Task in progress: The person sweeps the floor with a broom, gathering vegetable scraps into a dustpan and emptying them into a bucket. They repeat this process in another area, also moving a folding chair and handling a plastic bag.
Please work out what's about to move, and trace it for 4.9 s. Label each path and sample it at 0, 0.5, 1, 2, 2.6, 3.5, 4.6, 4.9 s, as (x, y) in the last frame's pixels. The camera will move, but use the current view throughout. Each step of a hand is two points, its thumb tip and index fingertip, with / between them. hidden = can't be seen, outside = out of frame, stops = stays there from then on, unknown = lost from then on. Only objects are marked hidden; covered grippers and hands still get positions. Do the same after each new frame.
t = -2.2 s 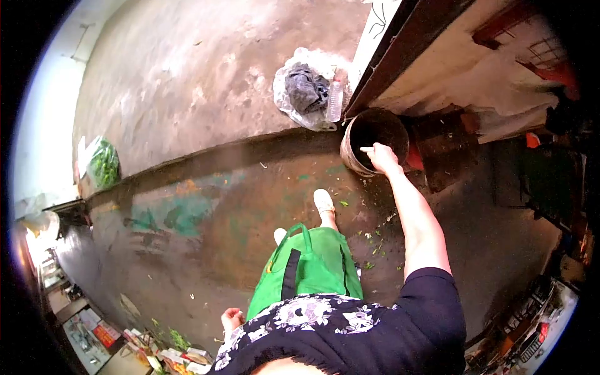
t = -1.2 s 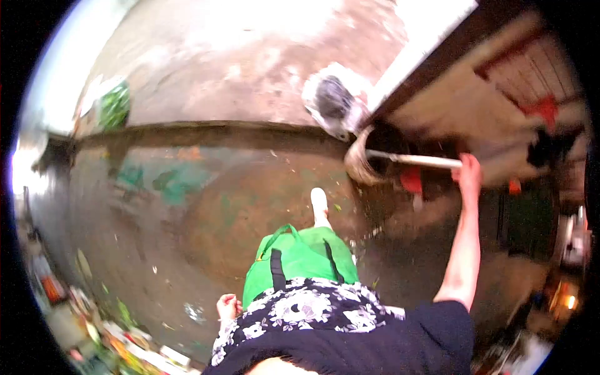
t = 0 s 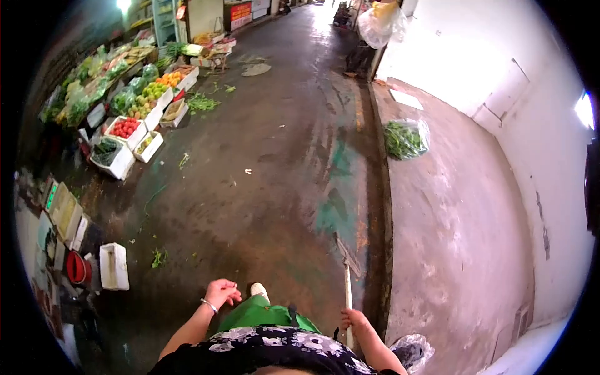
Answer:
short broom with white handle: (348, 286) (340, 263) (338, 207) (297, 133) (286, 88) (261, 79) (234, 53) (231, 50)
left hand: (235, 288)/(236, 287) (227, 139)/(230, 138) (269, 39)/(277, 41) (232, 13)/(234, 12) (212, 95)/(211, 96) (206, 79)/(205, 80) (204, 70)/(203, 73) (204, 65)/(203, 67)
right hand: (342, 310)/(346, 314) (340, 290)/(342, 292) (342, 226)/(342, 230) (298, 141)/(297, 143) (291, 94)/(294, 96) (263, 82)/(264, 82) (238, 52)/(239, 53) (236, 49)/(236, 49)

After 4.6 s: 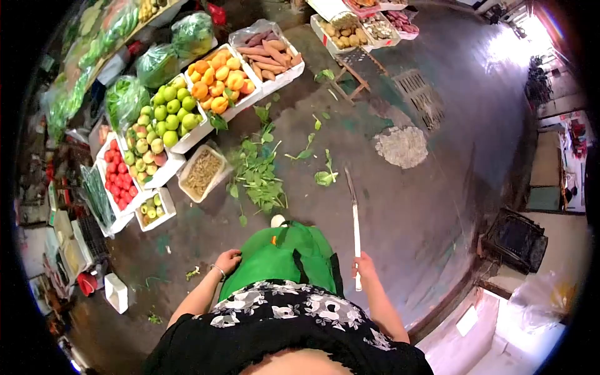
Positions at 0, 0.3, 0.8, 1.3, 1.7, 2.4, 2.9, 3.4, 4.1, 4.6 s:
short broom with white handle: (356, 223) (368, 176) (387, 126) (397, 119) (395, 95) (408, 39) outside outside outside outside
left hand: (239, 258)/(239, 253) (253, 222)/(252, 218) (270, 156)/(269, 157) (263, 63)/(264, 64) (271, 56)/(272, 57) (329, 35)/(327, 36) (307, 50)/(305, 51) (274, 21)/(271, 23) outside outside
right hand: (354, 260)/(355, 258) (372, 214)/(372, 211) (396, 153)/(398, 154) (389, 141)/(392, 143) (391, 112)/(390, 114) (424, 60)/(423, 62) (376, 7)/(374, 7) outside outside outside

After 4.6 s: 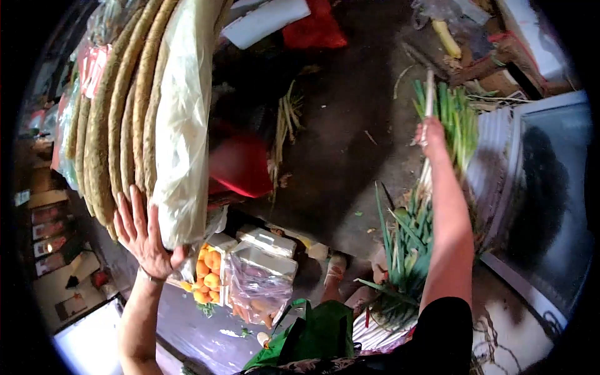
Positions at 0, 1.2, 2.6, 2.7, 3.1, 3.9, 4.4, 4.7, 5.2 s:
short broom with white handle: (429, 96) (345, 268) (331, 347) (327, 344) (325, 322) (317, 329) (292, 348) (288, 333) (295, 307)
left hand: (183, 242)/(149, 197) (181, 246)/(147, 201) (199, 334)/(177, 342) (231, 344)/(225, 347) outside/(264, 370) (239, 372)/(240, 365) (233, 371)/(234, 365) (239, 372)/(240, 366) (256, 363)/(254, 360)
right hand: (427, 119)/(426, 118) (362, 313)/(368, 298) (331, 373)/(336, 364) outside/(333, 368) (328, 351)/(332, 341) (315, 349)/(320, 342) (294, 368)/(298, 363) (290, 353)/(293, 354) (299, 312)/(298, 314)

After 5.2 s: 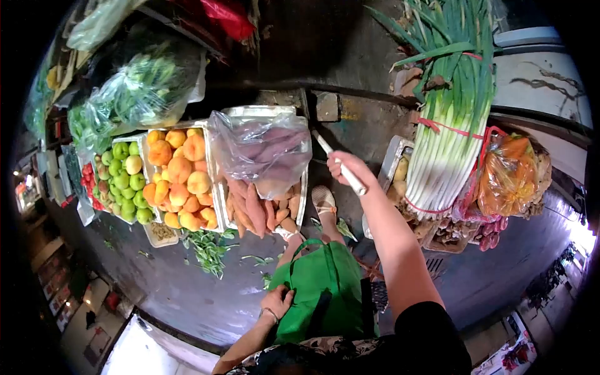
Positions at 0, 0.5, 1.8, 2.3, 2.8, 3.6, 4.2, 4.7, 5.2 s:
short broom with white handle: (324, 146) (381, 143) (373, 153) (364, 145) (347, 131) (385, 145) (376, 135) (354, 136) (346, 242)
left hand: (293, 293)/(287, 291) (291, 283)/(284, 284) (291, 282)/(285, 285) (292, 281)/(285, 283) (292, 279)/(286, 282) (287, 284)/(282, 288) (286, 285)/(281, 288) (283, 285)/(277, 290) (265, 293)/(259, 295)
right hand: (333, 154)/(333, 158) (382, 166)/(381, 166) (395, 187)/(400, 188) (382, 179)/(386, 181) (365, 160)/(366, 150) (400, 171)/(399, 156) (399, 157)/(394, 143) (364, 158)/(366, 148) (349, 263)/(351, 251)

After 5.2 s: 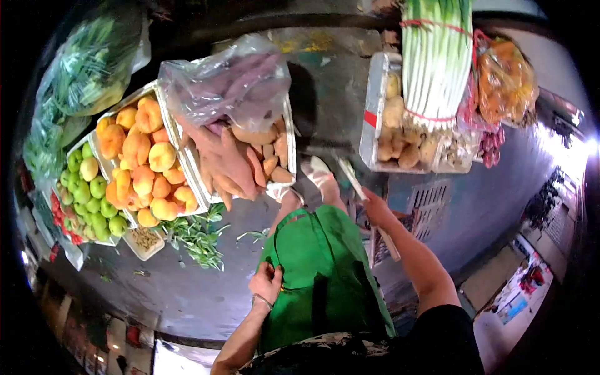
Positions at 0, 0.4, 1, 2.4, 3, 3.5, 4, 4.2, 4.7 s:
short broom with white handle: (352, 178) (341, 182) (329, 233) (225, 260) (291, 251) (252, 254) (209, 268) (206, 274) (201, 270)
pile of green leafy scraps: (201, 239) (201, 239) (201, 239) (201, 239) (201, 239) (201, 239) (199, 261) (198, 270) (195, 271)
left hand: (278, 268)/(272, 273) (280, 275)/(273, 279) (301, 301)/(296, 305) (264, 332)/(254, 325) (257, 334)/(248, 325) (260, 333)/(251, 324) (258, 334)/(249, 325) stops
right hand: (364, 201)/(361, 188) (345, 199)/(345, 187) (326, 247)/(326, 236) (234, 273)/(233, 261) (292, 258)/(292, 259) (263, 271)/(263, 260) (223, 283)/(217, 271) (225, 287)/(220, 277) (219, 283)/(211, 273)

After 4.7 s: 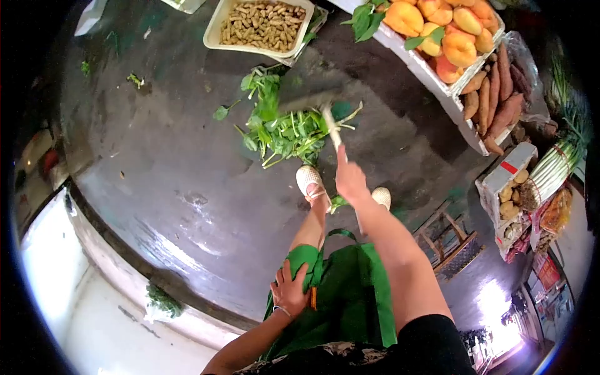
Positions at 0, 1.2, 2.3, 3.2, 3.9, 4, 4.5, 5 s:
short broom with white handle: (333, 129) (385, 239) (241, 181) (212, 118) (171, 168) (151, 161) (174, 124) (190, 105)
pile of green leafy scraps: (284, 127) (278, 151) (252, 124) (164, 73) stops
left hand: (309, 289)/(305, 265) (286, 291)/(290, 270) (188, 273)/(185, 255) (169, 262)/(167, 244) (167, 260)/(167, 243) (165, 259)/(164, 241) (137, 181)/(151, 179) (188, 152)/(192, 153)
right hand: (344, 170)/(346, 146) (374, 254)/(376, 249) (225, 186)/(235, 183) (195, 131)/(208, 122) (162, 184)/(168, 180) (152, 172)/(158, 166) (163, 150)/(172, 142) (259, 43)/(255, 46)

